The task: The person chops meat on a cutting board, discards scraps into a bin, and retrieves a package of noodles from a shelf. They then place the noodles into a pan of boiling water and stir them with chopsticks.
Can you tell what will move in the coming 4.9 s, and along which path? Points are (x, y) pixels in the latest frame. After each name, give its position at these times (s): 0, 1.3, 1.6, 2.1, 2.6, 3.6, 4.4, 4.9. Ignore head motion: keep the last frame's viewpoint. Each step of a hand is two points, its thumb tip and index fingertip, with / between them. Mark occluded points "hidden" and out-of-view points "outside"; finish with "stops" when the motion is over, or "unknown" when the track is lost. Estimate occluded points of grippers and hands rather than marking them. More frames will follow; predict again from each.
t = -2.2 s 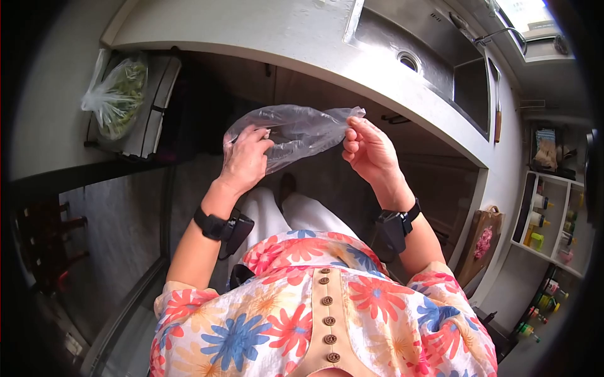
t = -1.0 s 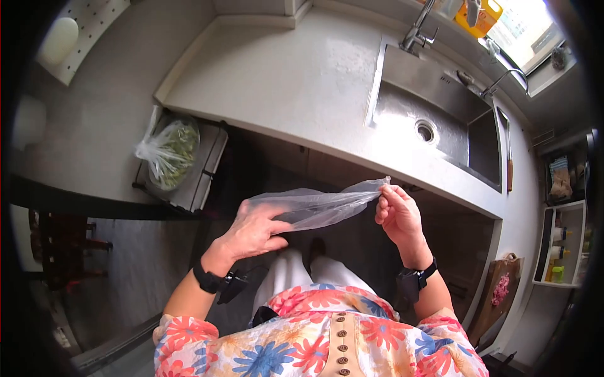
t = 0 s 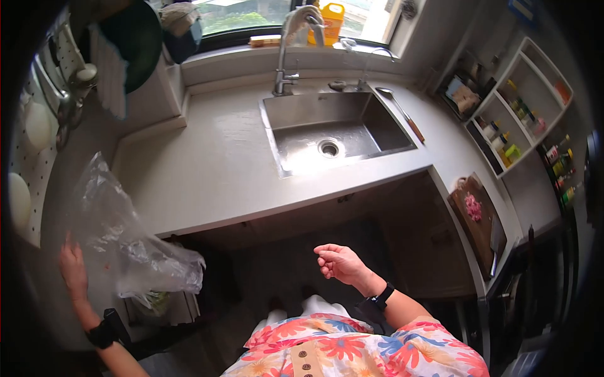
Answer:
left hand: (73, 245)/(68, 232) (228, 257)/(229, 255) (303, 248)/(298, 250) (410, 301)/(409, 303) (499, 351)/(499, 350) (503, 369)/(504, 368) unknown
right hand: (322, 250)/(316, 251) (395, 290)/(390, 289) (400, 328)/(396, 325) (437, 374)/(435, 372) outside unknown

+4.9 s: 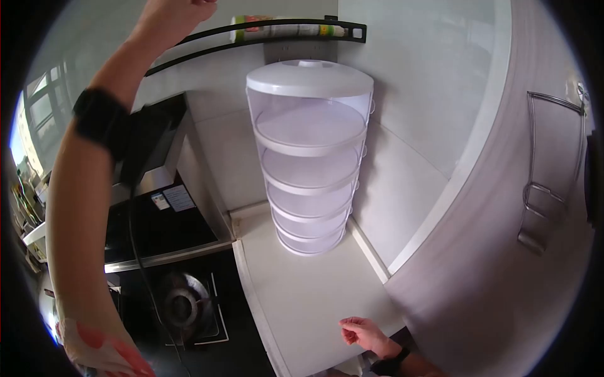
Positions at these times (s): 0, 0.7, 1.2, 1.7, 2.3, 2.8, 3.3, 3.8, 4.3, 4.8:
yellow-green noodle package: (288, 30) (285, 31) (298, 31) (291, 19) (293, 15) (276, 19) (241, 30) (304, 296) outside outside
left hand: (211, 6)/outside (274, 16)/(268, 7) (279, 28)/(275, 17) (259, 28)/(259, 19) (265, 8)/outside outside (151, 88)/(148, 54) (268, 351)/(248, 329) outside outside
right hand: (344, 324)/(341, 326) (359, 310)/(355, 316) (364, 313)/(356, 313) (366, 310)/(360, 311) (370, 303)/(364, 306) (367, 305)/(362, 306) (337, 293)/(331, 275) (260, 354)/(265, 316) outside outside

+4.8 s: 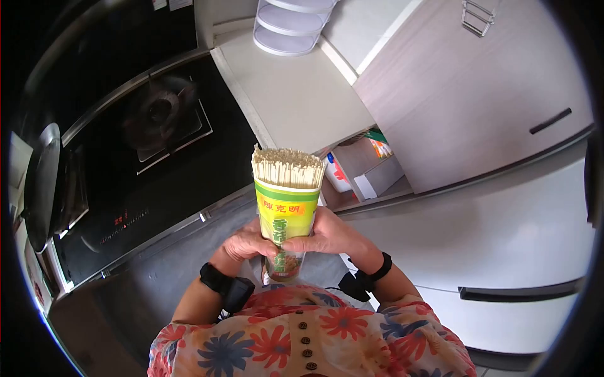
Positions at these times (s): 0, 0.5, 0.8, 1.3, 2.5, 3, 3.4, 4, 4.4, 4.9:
yellow-green noodle package: (286, 212) (203, 223) (185, 237) (203, 273) (110, 291) (98, 295) (85, 295) (64, 284) stops
bunch of dried noodles: hidden hidden hidden hidden (119, 242) (64, 234) hidden hidden (30, 157) (51, 181)
left hand: (273, 256)/(296, 217) (198, 261)/(218, 227) (187, 270)/(197, 240) (211, 299)/(216, 274) (113, 315)/(119, 296) (102, 319)/(106, 299) (91, 319)/(93, 299) (71, 308)/(68, 284) unknown
right hand: (287, 247)/(276, 225) (204, 240)/(210, 191) (182, 211)/(190, 194) (200, 249)/(211, 245) (55, 255)/(64, 246) unknown

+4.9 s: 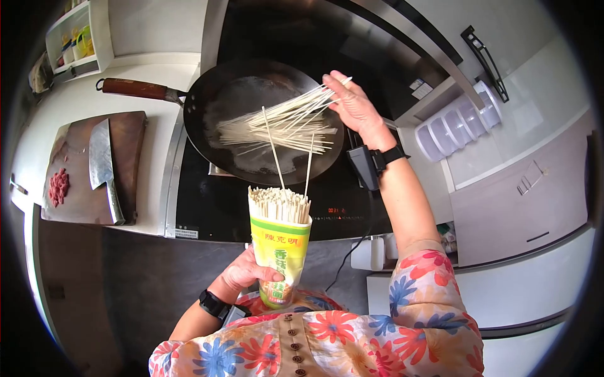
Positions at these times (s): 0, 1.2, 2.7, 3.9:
yellow-green noodle package: (280, 248) (321, 248) (344, 245) (344, 246)
bunch of dried noodles: (283, 121) (262, 126) stops
left hand: (282, 280)/(291, 251) (316, 280)/(331, 253) (347, 273)/(352, 249) (346, 270)/(349, 251)
right hand: (326, 81)/(332, 77) (401, 166)/(337, 156) (382, 216)/(381, 218) (369, 215)/(370, 215)

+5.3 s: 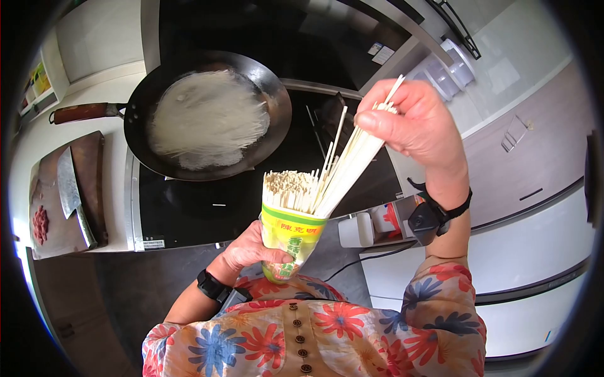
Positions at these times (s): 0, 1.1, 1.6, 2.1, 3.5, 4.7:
yellow-green noodle package: (291, 231) hidden (214, 248) (233, 252) (322, 238) (312, 241)
bunch of dried noodles: (353, 160) (215, 36) (207, 116) (207, 116) hidden hidden
right hand: (362, 118)/(362, 125) outside (257, 84)/(282, 84) (249, 168)/(249, 180) (340, 214)/(350, 217) (380, 186)/(377, 186)

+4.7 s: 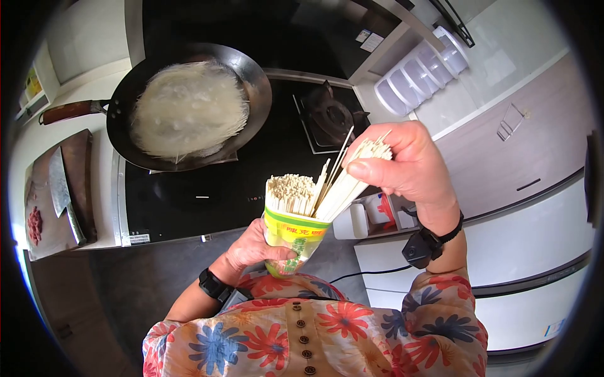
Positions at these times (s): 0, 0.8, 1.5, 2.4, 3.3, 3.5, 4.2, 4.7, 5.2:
yellow-green noodle package: (293, 232) (241, 217) (219, 235) (328, 232) (407, 196) (412, 186) (420, 146) (478, 83) (491, 27)
bunch of dried noodles: (351, 181) (273, 36) (165, 72) (286, 111) hidden hidden hidden hidden hidden
left hand: (295, 256)/(303, 230) (250, 244)/(252, 209) (230, 262)/(227, 224) (327, 261)/(335, 229) (409, 216)/(411, 199) (414, 203)/(416, 185) (424, 161)/(420, 149) (431, 153)/(428, 141) (419, 150)/(414, 142)
right hand: (352, 166)/(351, 167) outside (208, 33)/(209, 43) (415, 74)/(349, 92) (454, 187)/(459, 151) (441, 176)/(443, 144) (430, 144)/(433, 150) (486, 79)/(483, 83) (504, 30)/(501, 29)

